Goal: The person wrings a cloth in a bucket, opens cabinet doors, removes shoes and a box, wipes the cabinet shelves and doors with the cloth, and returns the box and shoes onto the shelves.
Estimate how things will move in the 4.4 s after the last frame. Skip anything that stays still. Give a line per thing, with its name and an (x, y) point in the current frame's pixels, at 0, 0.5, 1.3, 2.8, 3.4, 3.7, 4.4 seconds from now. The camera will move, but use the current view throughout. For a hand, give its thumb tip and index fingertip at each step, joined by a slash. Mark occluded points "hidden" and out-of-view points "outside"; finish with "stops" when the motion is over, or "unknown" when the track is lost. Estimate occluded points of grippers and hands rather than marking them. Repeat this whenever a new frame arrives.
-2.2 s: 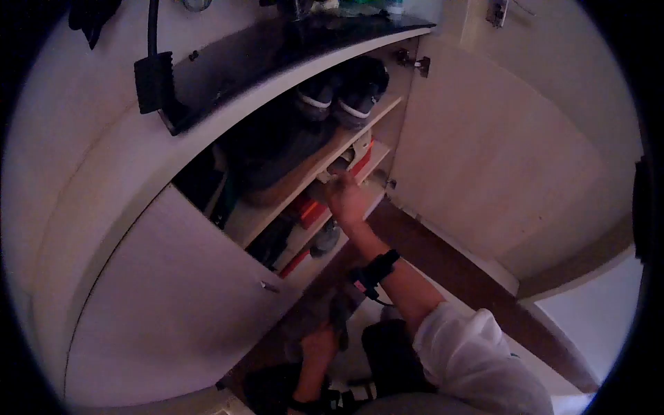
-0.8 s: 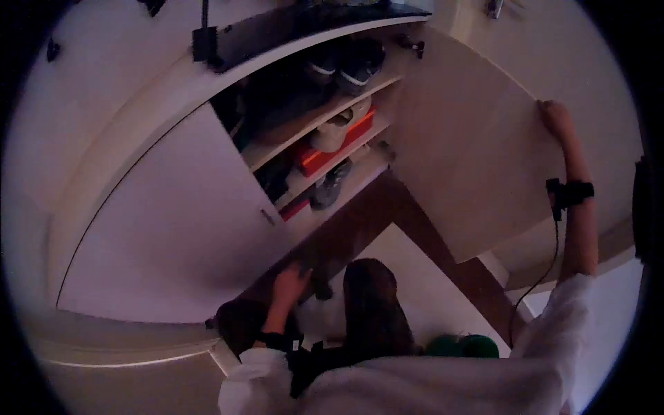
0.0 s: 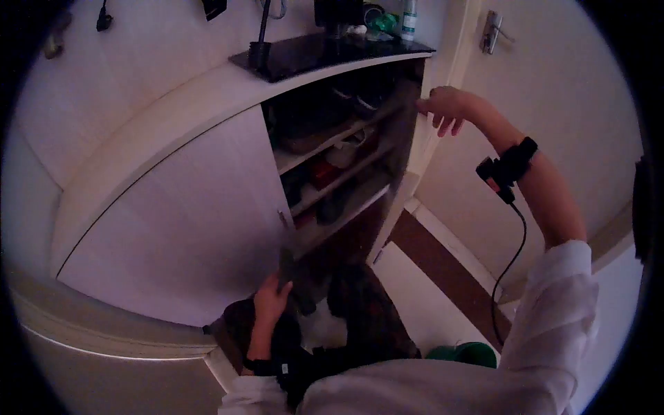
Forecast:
dark green cloth: (295, 280) (300, 254) (317, 224) (411, 190) (424, 184) (416, 192) (411, 194)
white cabinet door: (413, 166) (442, 177) (474, 155) stops
pair of dark sneakers: (361, 91) (361, 91) (361, 91) (357, 86) (394, 117) (387, 111) (358, 88)
left hand: (291, 283)/(280, 271) (296, 258)/(285, 243) (316, 222)/(307, 215) (352, 80)/(340, 73) (381, 117)/(381, 109) (373, 117)/(374, 110) (349, 80)/(344, 73)
right hand: (419, 106)/(430, 116) (459, 119)/(465, 125) (431, 208)/(425, 180) (425, 185)/(407, 188) (438, 177)/(422, 177) (430, 186)/(415, 189) (423, 189)/(409, 194)

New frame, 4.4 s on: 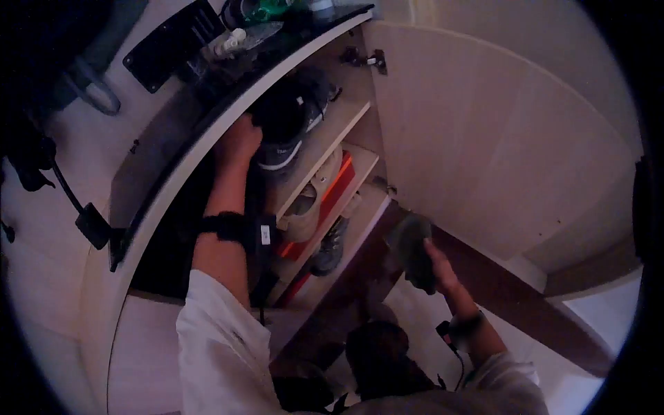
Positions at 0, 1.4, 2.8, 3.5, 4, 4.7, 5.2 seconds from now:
dark green cloth: (413, 251) (330, 141) (347, 97) (441, 242) (513, 172) (344, 135) (545, 167)
white cabinet door: (156, 348) (156, 348) (156, 348) (156, 348) (156, 348) (156, 348) (181, 362)
pair of dark sneakers: (282, 122) (268, 144) stops
left hand: (258, 123)/(248, 114) (220, 266)/(202, 252) (247, 401)/(233, 390) (222, 336)/(219, 319) (218, 316)/(216, 308) (219, 320)/(215, 308) (234, 338)/(231, 328)
right hand: (428, 241)/(411, 248) (327, 163)/(321, 150) (356, 106)/(357, 105) (454, 226)/(435, 206) (526, 141)/(506, 119) (348, 144)/(347, 135) (554, 121)/(538, 94)

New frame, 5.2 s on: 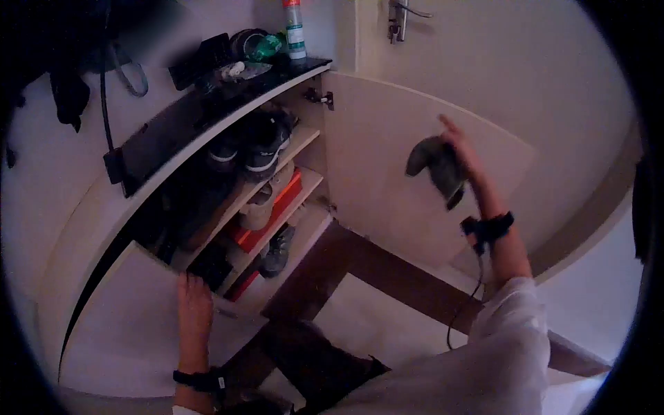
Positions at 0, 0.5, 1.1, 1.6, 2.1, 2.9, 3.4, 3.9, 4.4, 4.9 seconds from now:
dark green cloth: (439, 168) (470, 153) (423, 257) (386, 245) (354, 266) (358, 116) (369, 200) (346, 159) (405, 192) (413, 221)
white cabinet door: (145, 327) (159, 356) (155, 345) (148, 336) (192, 298) stops
left hand: (204, 292)/(201, 285) (236, 349)/(233, 335) (220, 322)/(219, 309) (208, 301)/(206, 291) (248, 289)/(238, 272) (348, 269)/(333, 255) (341, 254)/(325, 244) (345, 246)/(331, 238) (351, 242)/(338, 235) (345, 243)/(333, 236)
right hand: (442, 137)/(436, 123) (476, 122)/(475, 119) (432, 241)/(426, 238) (404, 227)/(391, 222) (375, 242)/(357, 238) (364, 133)/(356, 113) (362, 213)/(350, 209) (346, 165)/(333, 157) (403, 200)/(391, 193) (409, 231)/(399, 224)

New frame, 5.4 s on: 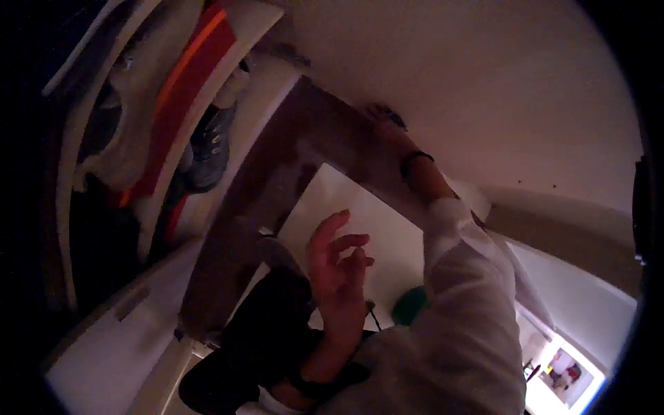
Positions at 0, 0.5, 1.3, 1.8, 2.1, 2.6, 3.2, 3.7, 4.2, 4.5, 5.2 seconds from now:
dark green cloth: (386, 115) (481, 194) (477, 158) (430, 217) (391, 250) (272, 362) outside outside outside outside outside
white cabinet door: (467, 83) (467, 83) (467, 83) (467, 83) (467, 83) (467, 83) (486, 52) (433, 117) (176, 102) (155, 93) (141, 105)
left hand: (364, 253)/(339, 218) (368, 257)/(344, 224) (332, 260)/(306, 226) (327, 265)/(297, 230) (367, 269)/(336, 242) (284, 383)/(264, 349) outside outside outside outside (183, 414)/(183, 399)
right hand: (372, 129)/(365, 112) (460, 199)/(458, 187) (474, 172)/(465, 156) (442, 209)/(442, 198) (420, 238)/(406, 219) unknown

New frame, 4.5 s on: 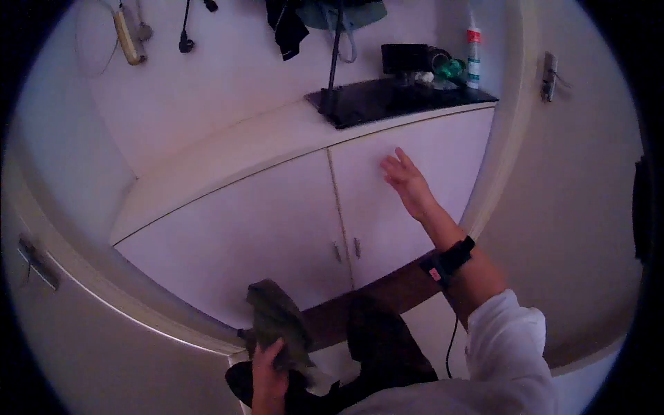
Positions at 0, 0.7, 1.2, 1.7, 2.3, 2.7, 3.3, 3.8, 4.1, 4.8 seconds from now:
dark green cloth: (280, 322) (385, 281) (427, 297) (390, 305) (328, 313) (289, 322) (282, 300) (301, 287) (267, 270) (261, 234)
white cabinet door: (410, 192) (397, 189) stops
white cabinet door: (249, 233) (249, 233) (246, 239) (254, 279) (225, 351) (209, 361) (187, 366) (158, 346) stops
left hand: (280, 341)/(274, 323) (321, 288)/(326, 288) (331, 253)/(325, 255) (341, 310)/(333, 312) (303, 396)/(293, 385) outside outside (247, 365)/(248, 361) (198, 288)/(194, 286) (175, 254)/(160, 246)
right hand: (394, 165)/(397, 151) (383, 281)/(374, 274) (443, 288)/(421, 282) (406, 298)/(385, 296) (333, 301)/(315, 303) (288, 315)/(276, 310) (284, 286)/(279, 288) (301, 265)/(290, 275) (262, 250)/(254, 253) (243, 221)/(246, 207)

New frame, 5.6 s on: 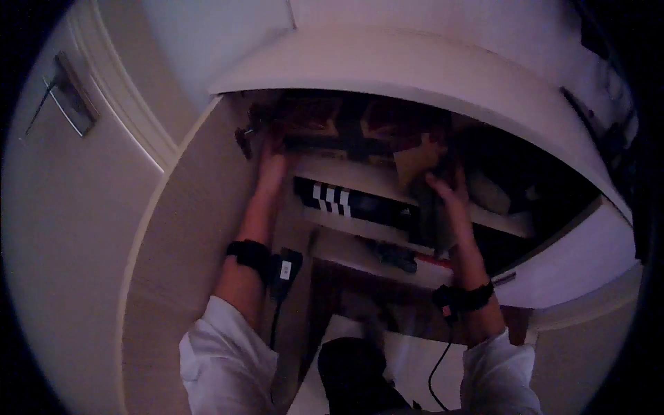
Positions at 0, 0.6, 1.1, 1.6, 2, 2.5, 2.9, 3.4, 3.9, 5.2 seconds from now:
dark green cloth: (431, 213) (452, 243) (454, 262) (460, 377) (562, 325) (577, 223) (428, 242) (323, 155) (374, 156) (370, 159)
Union Jack shoebox: (358, 133) (368, 153) (367, 159) (386, 242) (483, 84) (460, 52) (461, 59) stops
left hand: (295, 156)/(276, 125) (304, 170)/(278, 149) (269, 166)/(283, 166) (236, 347)/(251, 304) unknown
right hand: (431, 176)/(446, 153) (444, 210)/(467, 180) (446, 239)/(463, 197) (456, 362)/(487, 319) (597, 287)/(598, 223) (605, 167)/(592, 134) (428, 217)/(433, 201) (308, 145)/(310, 142) (379, 140)/(372, 131) (401, 126)/(402, 110)

